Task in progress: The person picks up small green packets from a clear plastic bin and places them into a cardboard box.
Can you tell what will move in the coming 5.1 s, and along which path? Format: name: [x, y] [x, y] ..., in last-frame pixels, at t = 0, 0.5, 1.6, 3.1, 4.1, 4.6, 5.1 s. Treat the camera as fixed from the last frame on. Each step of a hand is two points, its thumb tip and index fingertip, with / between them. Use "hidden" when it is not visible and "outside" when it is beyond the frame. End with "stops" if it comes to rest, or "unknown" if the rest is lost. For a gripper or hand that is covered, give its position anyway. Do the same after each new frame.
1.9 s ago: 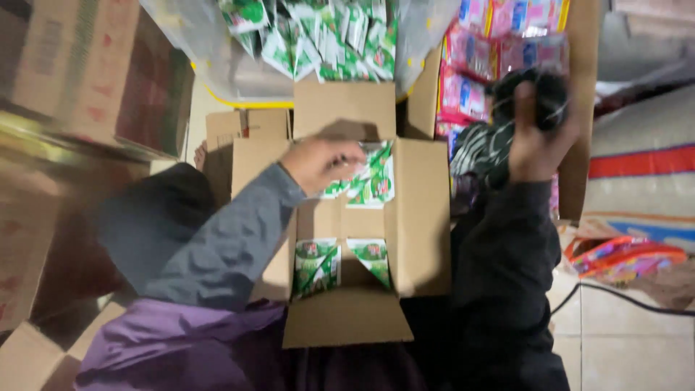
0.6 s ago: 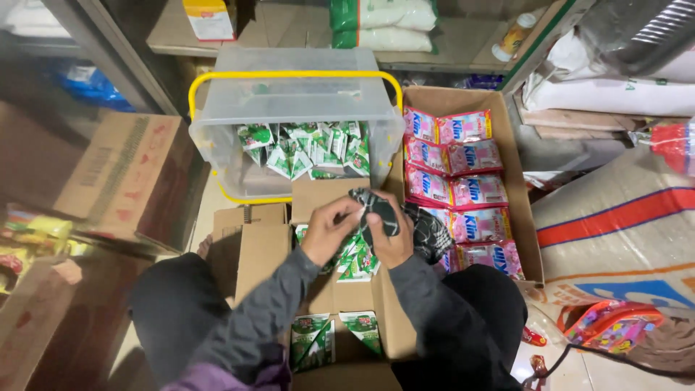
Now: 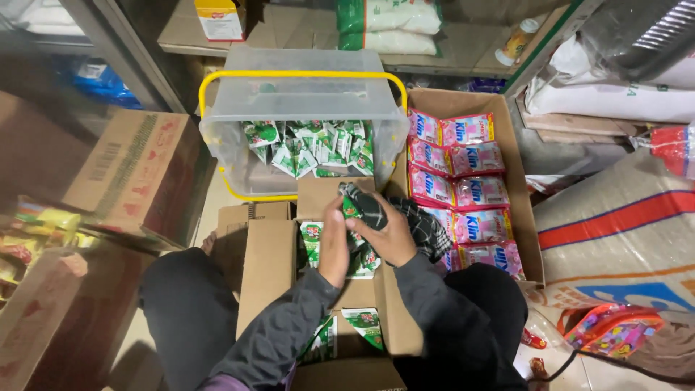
black and white checkered cloth: [404, 219] [398, 217] [402, 221] [425, 208] stops
green and white triangular packet: [351, 209] [331, 210] [371, 263] [352, 330] [331, 321] [341, 339] [340, 339]
left hand: [342, 211]/[345, 194] [316, 198]/[317, 189] [370, 236]/[379, 223] [328, 328]/[332, 320] [333, 338]/[325, 315] [328, 358]/[339, 331] [336, 365]/[339, 342]
right hand: [349, 227]/[358, 195] [385, 233]/[387, 209] [391, 200]/[374, 194] [443, 182]/[454, 169] [435, 185]/[442, 174] stops

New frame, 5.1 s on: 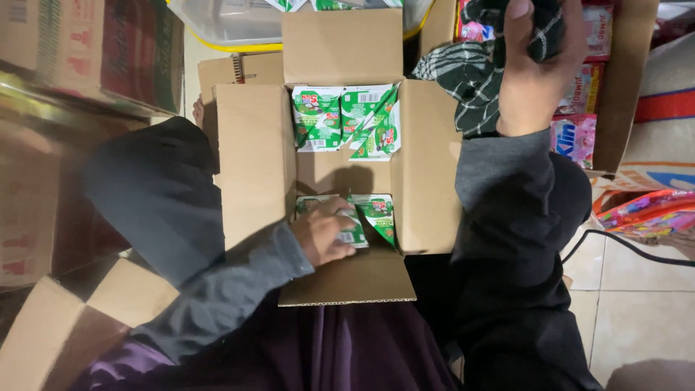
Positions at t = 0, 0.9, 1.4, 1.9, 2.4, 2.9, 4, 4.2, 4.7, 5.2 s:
black and white checkered cloth: [489, 68] [487, 68] [475, 50] [474, 25] [483, 27] [495, 70] [494, 95] [487, 96] [479, 79] [464, 75]
green and white triangular packet: [352, 230] [367, 236] [374, 226] [374, 226] [374, 226] [374, 226] [374, 226] [374, 226] hidden hidden
green and white triangular packet: hidden hidden hidden hidden hidden hidden [397, 106] [394, 156] [394, 169] [343, 208]
left hand: [349, 251]/[352, 227] [351, 233]/[370, 204] [364, 212]/[377, 181] outside outside [397, 23]/outside [378, 88]/[383, 67] [381, 93]/[389, 81] [402, 117]/[402, 121] [355, 194]/[336, 192]
right hand: [520, 14]/outside [514, 16]/outside outside outside outside [404, 48]/outside [429, 97]/[432, 43] [390, 112]/[381, 68] [403, 82]/[417, 56] [498, 36]/[492, 44]

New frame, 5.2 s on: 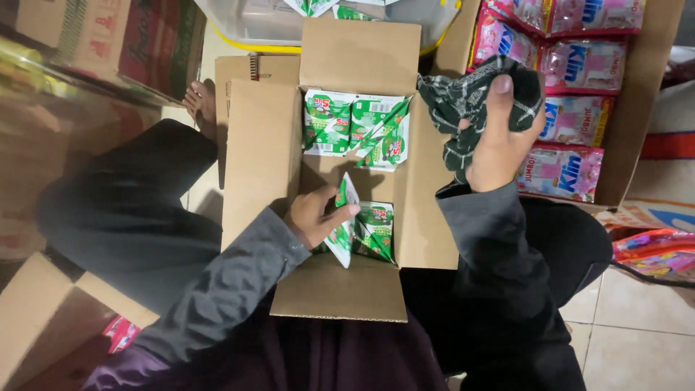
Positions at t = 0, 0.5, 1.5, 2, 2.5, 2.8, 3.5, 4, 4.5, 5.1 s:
black and white checkered cloth: [472, 109] [462, 112] [459, 109] [458, 109] [457, 107] [483, 97] [482, 98] [473, 89] [435, 119] [424, 94]
green and white triangular packet: [343, 223] [343, 243] [361, 248] [363, 250] [363, 246] [366, 251] stops
green and white triangular packet: hidden hidden hidden hidden hidden hidden hidden [354, 54] [380, 169] [391, 136]
left hand: [356, 209]/[338, 204] [352, 216]/[343, 196] [342, 260]/[346, 240] [345, 252]/[353, 235] [335, 231]/[353, 235] [355, 152]/[367, 138] outside [344, 52]/[343, 29] [379, 134]/[398, 121] [365, 122]/[381, 104]
right hand: [508, 76]/[502, 82] [484, 85]/[483, 82] [477, 85]/[478, 81] [473, 84]/[476, 79] [477, 80]/[479, 77] [524, 48]/[518, 58] [433, 76]/[446, 49] [485, 98]/[501, 60] [371, 131]/[374, 94] [419, 88]/[422, 66]

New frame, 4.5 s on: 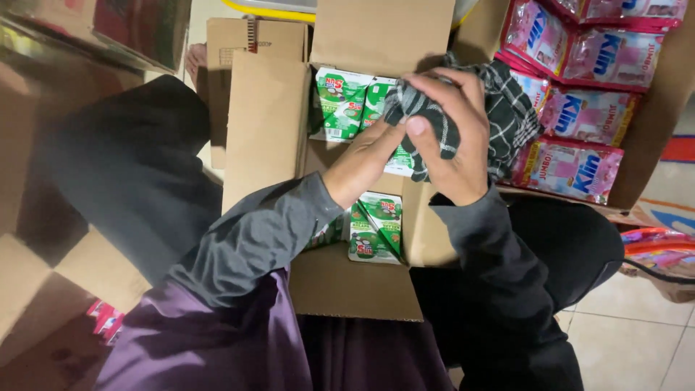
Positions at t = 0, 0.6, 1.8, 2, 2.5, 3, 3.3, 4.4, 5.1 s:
black and white checkered cloth: [478, 114] [464, 83] [503, 111] [508, 109] [489, 100] [486, 103] [485, 104] [480, 105] [484, 99]
green and white triangular packet: [400, 161] [414, 125] [407, 170] [429, 154] [366, 210] [338, 242] [339, 247] [339, 243] [329, 219]
left hand: [403, 123]/[422, 108] [390, 109]/[403, 88] [423, 136]/[435, 135] [433, 164]/[439, 143] [354, 255]/[378, 169] [316, 251]/[361, 244] [318, 247]/[349, 237] [346, 268]/[353, 262] [351, 176]/[349, 184]
right hand: [404, 122]/[407, 79] [461, 76]/[465, 51] [425, 104]/[432, 67] [475, 80]/[481, 54] [513, 80]/[519, 56] [506, 82]/[511, 60] [505, 81]/[512, 58] [496, 80]/[502, 58] [501, 77]/[509, 54]

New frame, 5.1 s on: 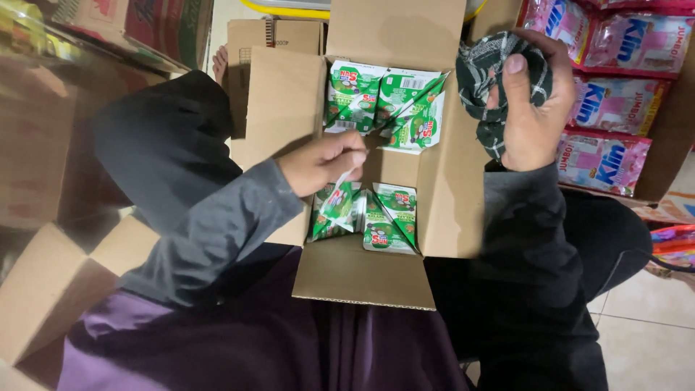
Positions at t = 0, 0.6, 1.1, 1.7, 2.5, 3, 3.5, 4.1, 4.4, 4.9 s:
black and white checkered cloth: [494, 85] [491, 104] [485, 117] [489, 109] [497, 92] [499, 92] [504, 91] [499, 101] stops
green and white triangular packet: [339, 204] [365, 209] [368, 188] [379, 180] [352, 215] [350, 218] [331, 193] [363, 214] [369, 224] [350, 224]
left hand: [361, 162]/[359, 170] [365, 142]/[365, 144] [361, 140]/[364, 145] [375, 170]/[375, 164] [352, 176]/[348, 177] [369, 245]/[359, 202] [321, 167]/[333, 171] [351, 171]/[380, 185] [365, 195]/[375, 198] [356, 258]/[363, 208]
right hand: [512, 62]/[520, 39] [418, 157]/[416, 109] [390, 193]/[391, 182] [388, 171]/[388, 152] [427, 119]/[431, 103] [426, 119]/[429, 106] [428, 121]/[429, 107] [410, 169]/[398, 148] stops

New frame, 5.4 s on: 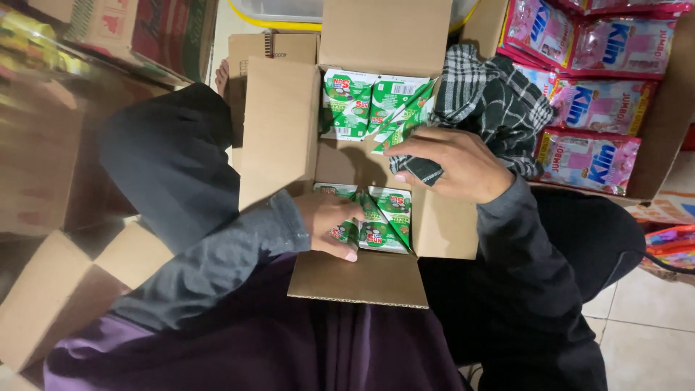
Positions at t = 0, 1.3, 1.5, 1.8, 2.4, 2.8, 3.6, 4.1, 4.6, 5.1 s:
green and white triangular packet: [345, 230] [345, 213] [353, 207] [344, 221] [341, 223] [330, 225] [358, 212] [351, 230] [351, 235] [345, 233]
left hand: [349, 257]/[360, 218] [352, 203]/[349, 196] [343, 191]/[335, 192] [326, 209]/[320, 213] [336, 226]/[342, 216] [322, 228]/[326, 217] [343, 217]/[348, 199] [336, 235]/[337, 217] [351, 247]/[358, 223] [334, 220]/[362, 212]
right hand: [400, 176]/[388, 153] [401, 173]/[392, 149] [401, 173]/[390, 149] [400, 172]/[390, 150] [400, 175]/[389, 150] [398, 175]/[390, 151] [397, 180]/[393, 158] [394, 180]/[391, 159] [393, 183]/[388, 163] [418, 212]/[383, 197]

